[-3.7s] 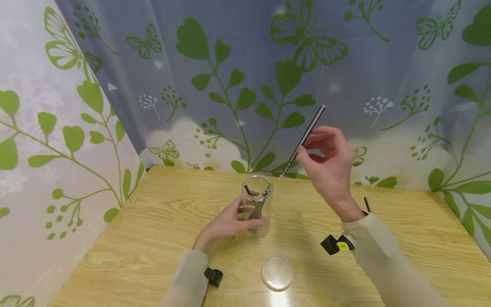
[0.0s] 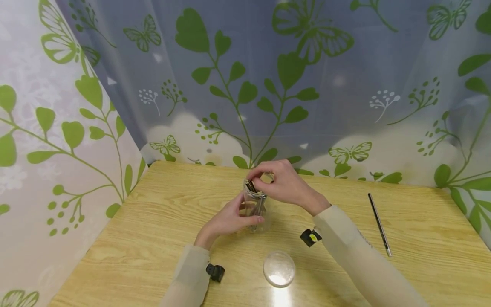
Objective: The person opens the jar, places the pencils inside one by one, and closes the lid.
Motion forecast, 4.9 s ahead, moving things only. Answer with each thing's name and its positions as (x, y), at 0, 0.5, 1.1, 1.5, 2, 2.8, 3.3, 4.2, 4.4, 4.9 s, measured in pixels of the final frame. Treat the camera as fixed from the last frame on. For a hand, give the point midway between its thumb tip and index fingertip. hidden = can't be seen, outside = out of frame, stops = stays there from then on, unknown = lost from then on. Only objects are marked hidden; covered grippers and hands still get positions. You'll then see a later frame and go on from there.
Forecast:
dark pencil with silver end: (380, 224) (380, 224) (380, 224) (380, 224) (380, 224) (379, 225) (379, 226) (375, 209) (375, 206) (367, 194)
right hand: (251, 179) (256, 181) (297, 182) (330, 193) (351, 198) (371, 207) (370, 210) (367, 193) (367, 190) (362, 179)

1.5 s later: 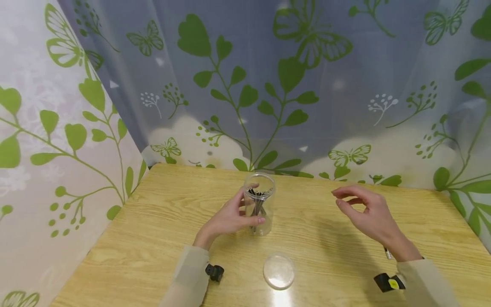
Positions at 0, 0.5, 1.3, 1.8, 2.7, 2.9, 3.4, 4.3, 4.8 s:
dark pencil with silver end: (387, 251) (387, 251) (377, 226) (377, 226) (373, 209) (373, 206) (363, 193) (339, 161) (325, 145)
right hand: (330, 195) (351, 201) (371, 209) (369, 212) (366, 195) (366, 192) (362, 181) (347, 155) (331, 142)

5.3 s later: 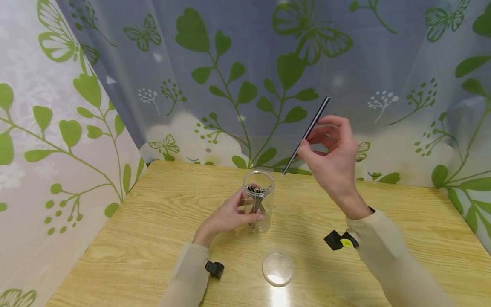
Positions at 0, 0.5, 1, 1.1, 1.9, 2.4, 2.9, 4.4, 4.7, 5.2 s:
dark pencil with silver end: (306, 136) (281, 146) (271, 158) (270, 159) (261, 184) (259, 196) hidden hidden hidden hidden
right hand: (306, 135) (283, 142) (271, 144) (270, 145) (258, 168) (255, 181) (257, 183) (270, 188) (274, 187) (283, 189)

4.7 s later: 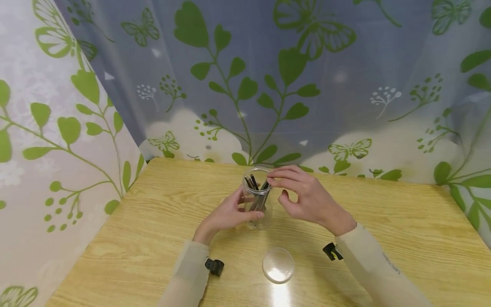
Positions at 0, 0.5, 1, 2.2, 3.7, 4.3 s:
clear round jar lid: (278, 265) (278, 265) (278, 265) (278, 265) (292, 246) (306, 203)
right hand: (274, 185) (283, 187) (295, 206) (285, 251) (294, 244) (307, 208)

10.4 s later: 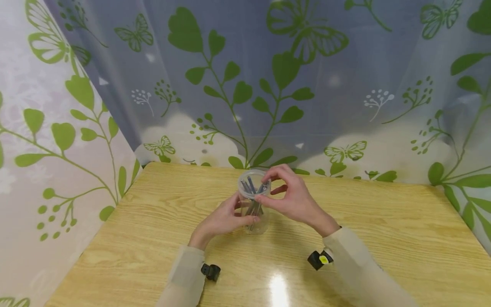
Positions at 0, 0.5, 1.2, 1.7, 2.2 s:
right hand: (259, 189) (254, 186) (252, 188) stops

